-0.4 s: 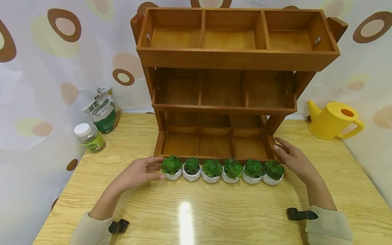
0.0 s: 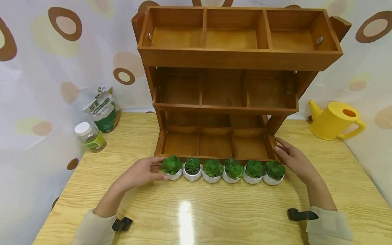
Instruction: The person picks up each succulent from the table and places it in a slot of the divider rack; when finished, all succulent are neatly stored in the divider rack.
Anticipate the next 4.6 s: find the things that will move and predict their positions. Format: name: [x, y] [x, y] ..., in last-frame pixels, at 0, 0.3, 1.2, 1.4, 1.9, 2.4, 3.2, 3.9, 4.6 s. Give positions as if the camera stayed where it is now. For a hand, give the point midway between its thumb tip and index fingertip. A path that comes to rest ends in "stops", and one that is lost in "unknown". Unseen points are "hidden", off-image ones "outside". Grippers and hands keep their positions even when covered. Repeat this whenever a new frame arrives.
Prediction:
green succulent in white pot: [173, 167] [173, 167] [173, 171] [173, 171] [169, 167] [166, 156] [168, 140] [174, 136] [179, 136]
left hand: [174, 164] [175, 165] [179, 169] [179, 169] [175, 165] [171, 155] [173, 139] [179, 136] [183, 135]

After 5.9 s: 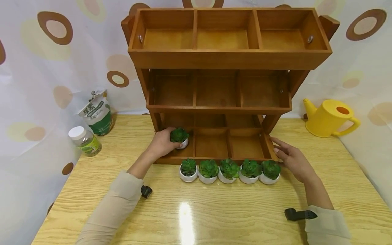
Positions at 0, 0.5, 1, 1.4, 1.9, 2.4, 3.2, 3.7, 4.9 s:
left hand: [184, 137] [181, 138] [183, 145] [182, 157] [182, 165] [185, 166] [190, 166] [190, 167] [194, 173]

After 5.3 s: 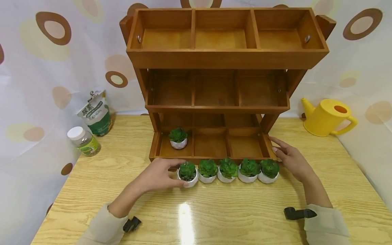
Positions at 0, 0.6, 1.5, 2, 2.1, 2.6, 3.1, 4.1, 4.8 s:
small dark succulent in white pot: [188, 174] [191, 159] [201, 144] [206, 141] [207, 141] [213, 138] [217, 140] stops
left hand: [192, 170] [194, 157] [206, 142] [211, 140] [211, 139] [217, 136] [221, 139] [218, 136] [211, 150]

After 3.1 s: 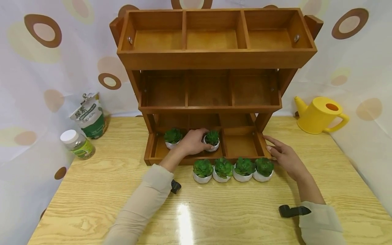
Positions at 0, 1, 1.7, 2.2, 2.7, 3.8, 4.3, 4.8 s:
left hand: [216, 138] [213, 136] [206, 150] [199, 165] [197, 168] [207, 168] [211, 170] [211, 172]

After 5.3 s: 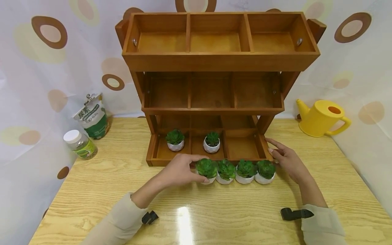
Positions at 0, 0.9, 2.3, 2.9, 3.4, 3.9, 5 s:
green succulent in white pot: [206, 171] [224, 150] [242, 138] [246, 140] [249, 142] [248, 143] [245, 143]
left hand: [214, 168] [230, 149] [247, 136] [251, 138] [253, 139] [253, 140] [235, 148]

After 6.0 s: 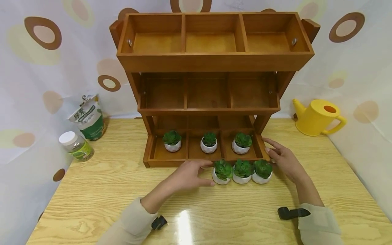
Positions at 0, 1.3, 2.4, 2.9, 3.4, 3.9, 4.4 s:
bright green succulent in white pot: [223, 172] [225, 175] [216, 160] [206, 142] [191, 118] [180, 100] [173, 87]
left hand: [218, 170] [228, 172] [219, 157] [210, 142] [197, 119] [187, 102] [179, 86]

